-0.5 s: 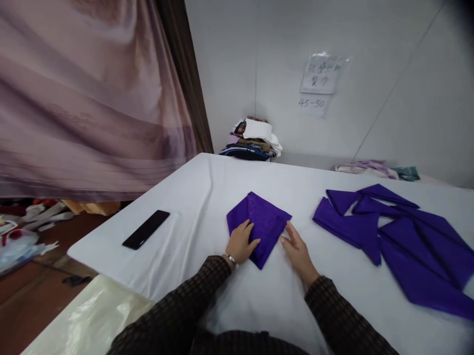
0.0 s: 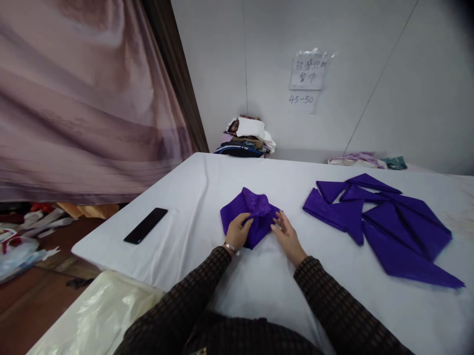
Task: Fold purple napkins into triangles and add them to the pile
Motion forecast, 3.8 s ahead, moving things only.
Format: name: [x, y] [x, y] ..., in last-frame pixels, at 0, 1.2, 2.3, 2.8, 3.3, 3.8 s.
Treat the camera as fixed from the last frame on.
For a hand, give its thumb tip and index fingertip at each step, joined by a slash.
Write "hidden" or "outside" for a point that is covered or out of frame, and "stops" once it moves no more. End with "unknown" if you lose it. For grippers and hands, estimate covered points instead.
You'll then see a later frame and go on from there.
purple cloth napkin: [252, 214] [271, 238] [256, 248] [244, 232] [252, 221] [259, 225]
left hand: [253, 221]/[256, 218] [204, 212]/[209, 214] unknown
right hand: [273, 225]/[277, 210] [323, 229]/[315, 224] [358, 250]/[345, 270] [358, 246]/[341, 268] [325, 247]/[323, 262] [337, 254]/[334, 263]

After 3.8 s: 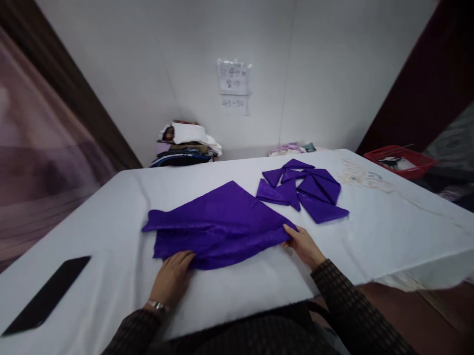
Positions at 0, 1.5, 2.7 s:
purple cloth napkin: [218, 229] [199, 183] [207, 256]
right hand: [284, 225]/[284, 233] [290, 187]/[290, 161] [258, 216]/[264, 216]

